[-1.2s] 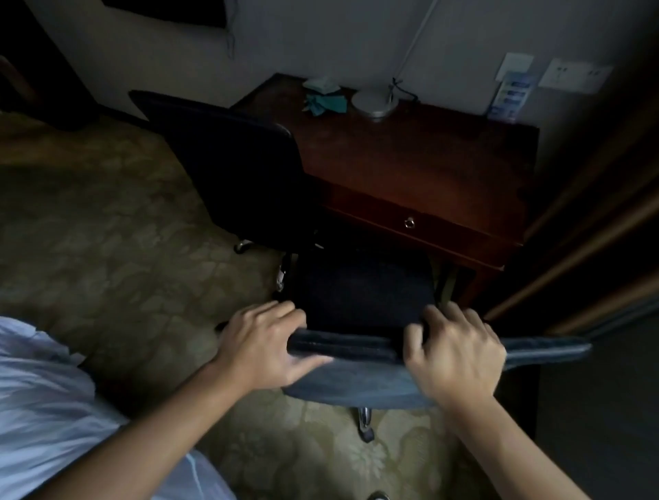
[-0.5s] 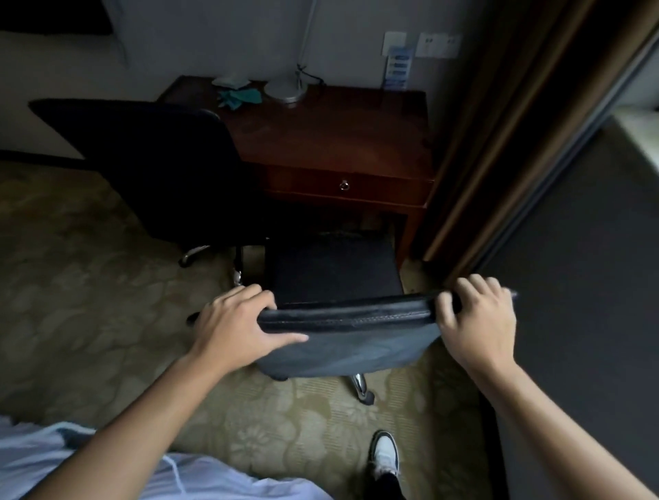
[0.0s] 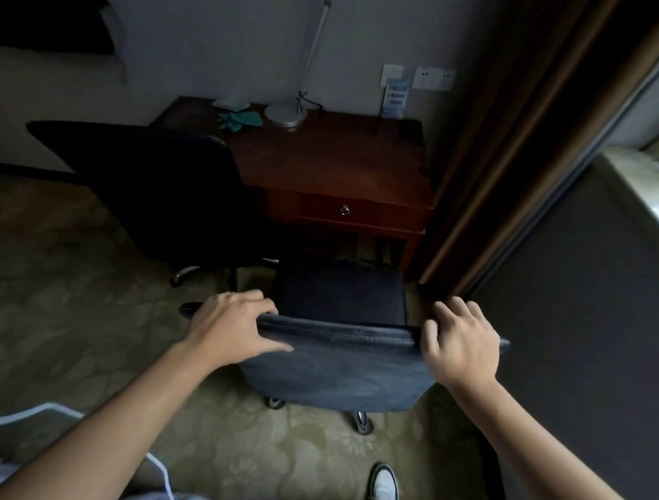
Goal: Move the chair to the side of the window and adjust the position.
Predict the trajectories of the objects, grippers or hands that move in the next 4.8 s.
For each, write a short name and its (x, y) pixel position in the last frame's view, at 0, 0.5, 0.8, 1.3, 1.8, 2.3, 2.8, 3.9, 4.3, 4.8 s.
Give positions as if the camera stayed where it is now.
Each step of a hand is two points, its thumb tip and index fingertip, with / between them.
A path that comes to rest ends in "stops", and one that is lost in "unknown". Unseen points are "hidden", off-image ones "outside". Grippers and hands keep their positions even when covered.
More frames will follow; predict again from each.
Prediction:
dark office chair with gray-blue backrest: (340, 353) (329, 278) (344, 235) (343, 205) (332, 209) (315, 191) (312, 171) (327, 165) (328, 168) (338, 173)
left hand: (294, 348)/(274, 319) (281, 258)/(271, 246) (304, 223)/(289, 219) (300, 193)/(290, 192) (293, 197)/(283, 193) (292, 175)/(277, 168) (291, 157)/(273, 151) (304, 152)/(285, 148) (305, 155)/(287, 145) (303, 160)/(287, 148)
right hand: (436, 318)/(442, 333) (400, 249)/(402, 261) (411, 204)/(413, 212) (405, 176)/(404, 188) (402, 184)/(400, 194) (394, 164)/(389, 173) (383, 138)/(384, 153) (391, 137)/(392, 148) (394, 139)/(393, 149) (392, 144)/(393, 151)

